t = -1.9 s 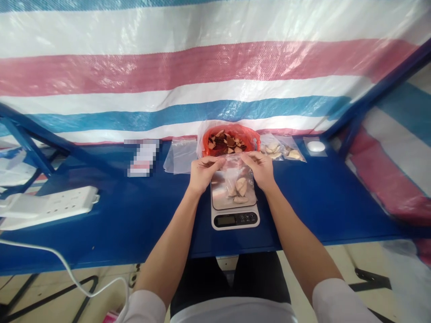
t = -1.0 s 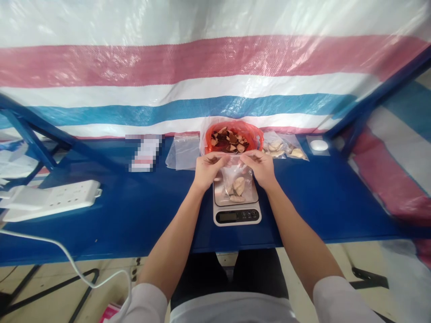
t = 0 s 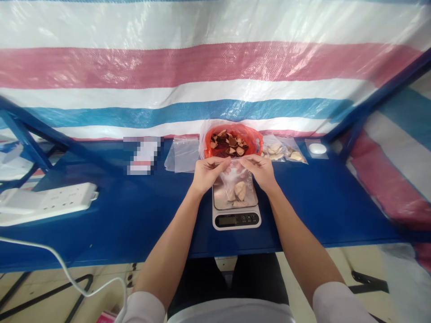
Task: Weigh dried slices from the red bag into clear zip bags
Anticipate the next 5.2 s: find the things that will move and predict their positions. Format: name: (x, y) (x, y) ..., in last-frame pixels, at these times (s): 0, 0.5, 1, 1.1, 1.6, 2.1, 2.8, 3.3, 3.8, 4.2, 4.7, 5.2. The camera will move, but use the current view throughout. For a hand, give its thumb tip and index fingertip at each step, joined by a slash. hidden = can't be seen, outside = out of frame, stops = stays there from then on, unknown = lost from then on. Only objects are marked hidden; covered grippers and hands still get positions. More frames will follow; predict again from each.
clear zip bag filled with slices: (235, 182) (233, 183) (234, 182) (233, 183) (234, 182) (238, 182) (236, 180) (240, 180) (285, 154) (301, 142) (291, 145) (294, 142)
left hand: (231, 162)/(229, 163) (234, 165)/(231, 163) (234, 164)/(231, 162) (234, 165)/(232, 163) (233, 164)/(232, 162) (232, 162)/(230, 161) (226, 159)/(226, 164) (231, 158)/(231, 166) (281, 126)/(274, 139) (290, 148)/(291, 144) (280, 154)/(282, 150) (280, 153)/(281, 150)
right hand: (240, 161)/(238, 162) (241, 162)/(240, 166) (240, 161)/(237, 166) (239, 161)/(235, 167) (240, 162)/(237, 166) (242, 161)/(241, 165) (247, 156)/(242, 164) (250, 156)/(244, 164) (293, 152)/(286, 156) (311, 136)/(305, 140) (302, 141)/(301, 143) (295, 150)/(292, 138)

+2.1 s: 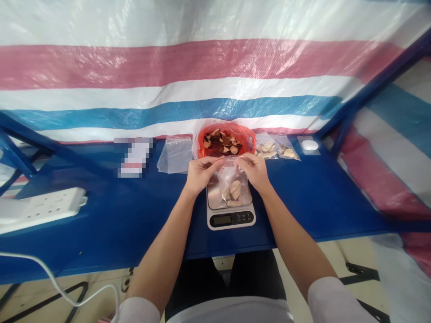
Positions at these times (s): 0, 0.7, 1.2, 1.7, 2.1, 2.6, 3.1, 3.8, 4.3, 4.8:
clear zip bag filled with slices: (231, 181) (229, 180) (233, 180) (276, 152) (293, 140) (283, 143) (286, 140) (282, 143) stops
left hand: (225, 162)/(223, 161) (219, 159)/(219, 164) (223, 158)/(224, 165) (271, 124)/(265, 137) (283, 146)/(283, 141) (273, 152)/(275, 148) (273, 152)/(274, 148) (272, 152)/(275, 149) (269, 152)/(273, 148) (270, 151)/(272, 146)
right hand: (234, 160)/(234, 165) (239, 156)/(235, 163) (243, 155)/(237, 163) (285, 150)/(278, 154) (302, 134)/(297, 137) (295, 139)/(294, 141) (288, 148)/(285, 136) (284, 149)/(277, 144) (276, 146)/(271, 139) (278, 150)/(273, 143)

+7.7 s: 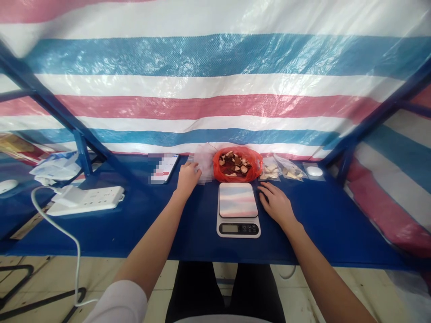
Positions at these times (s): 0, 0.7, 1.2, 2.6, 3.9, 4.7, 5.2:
clear zip bag: (201, 165) (199, 167) (202, 168) (234, 177) (230, 188) (231, 185) (236, 178)
left hand: (198, 170)/(199, 166) (209, 173)/(208, 168) (202, 164)/(203, 165) (225, 171)/(225, 175) (233, 168)/(230, 177) (227, 173)/(226, 174) (244, 192)/(235, 157)
right hand: (262, 193)/(257, 188) (259, 189)/(253, 184) (259, 189)/(253, 183) (247, 170)/(245, 167) (236, 177)/(233, 175) (237, 174)/(237, 175) (238, 173)/(236, 173)

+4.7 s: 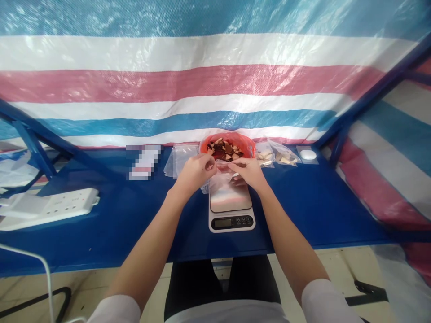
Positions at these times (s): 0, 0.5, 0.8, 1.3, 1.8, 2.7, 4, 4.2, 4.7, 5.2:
clear zip bag: (221, 178) (226, 170) (227, 169) (223, 168) (221, 167) (218, 158) stops
left hand: (216, 165)/(215, 166) (236, 185)/(224, 146) (234, 179)/(225, 148) (229, 173)/(223, 153) (229, 173)/(222, 152) (223, 163)/(217, 145) (220, 166)/(214, 150) stops
right hand: (228, 165)/(227, 166) (228, 164)/(227, 164) (229, 165)/(227, 163) (236, 158)/(234, 155) (227, 160)/(222, 158) (229, 147)/(225, 147) (231, 158)/(231, 159) (230, 160)/(228, 159) (234, 156)/(232, 156) (233, 155)/(230, 155)

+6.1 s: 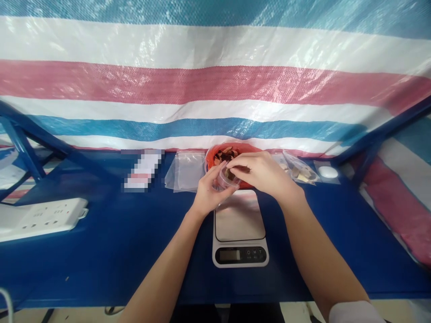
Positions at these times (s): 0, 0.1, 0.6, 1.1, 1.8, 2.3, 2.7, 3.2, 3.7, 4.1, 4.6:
clear zip bag: (227, 179) (226, 179) (223, 179) (227, 174) (225, 178) (225, 179) (227, 181) (224, 184) (220, 178) (213, 180) (213, 180)
left hand: (237, 187)/(231, 164) (237, 187)/(231, 164) (234, 186)/(229, 165) (232, 184)/(227, 160) (231, 187)/(225, 164) (231, 187)/(226, 165) (231, 189)/(226, 165) (233, 191)/(228, 166) (228, 187)/(220, 162) (222, 186)/(213, 160) (221, 187)/(213, 162)
right hand: (235, 167)/(226, 170) (233, 170)/(225, 174) (231, 173)/(223, 179) (250, 164)/(241, 164) (241, 178)/(235, 177) (242, 171)/(236, 171) (243, 163)/(236, 165) (227, 177)/(223, 184) (237, 168)/(230, 170) (234, 176)/(227, 177) (229, 178)/(225, 180)

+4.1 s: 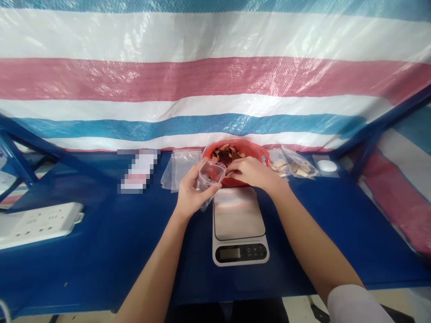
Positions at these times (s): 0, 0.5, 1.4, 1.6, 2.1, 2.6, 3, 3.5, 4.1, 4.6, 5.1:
clear zip bag: (210, 179) (210, 179) (221, 183) (222, 184) (217, 190) (211, 194) (213, 183) (219, 184) (229, 192) (214, 175) (210, 179)
pale dried slice: hidden hidden (244, 153) (235, 166) hidden hidden hidden hidden hidden hidden hidden
left hand: (220, 185)/(209, 158) (219, 186)/(210, 160) (229, 191)/(222, 165) (231, 191)/(223, 164) (230, 195)/(225, 166) (226, 194)/(221, 165) (223, 190)/(214, 161) (227, 196)/(220, 164) (233, 203)/(229, 175) (222, 187)/(216, 167) (217, 189)/(212, 169)
right hand: (232, 173)/(225, 175) (228, 176)/(223, 179) (248, 158)/(242, 153) (242, 168)/(233, 166) (226, 184)/(222, 192) (219, 186)/(216, 194) (227, 170)/(221, 169) (227, 174)/(224, 177) (248, 190)/(240, 180) (245, 166)/(238, 163) (235, 170)/(229, 169)

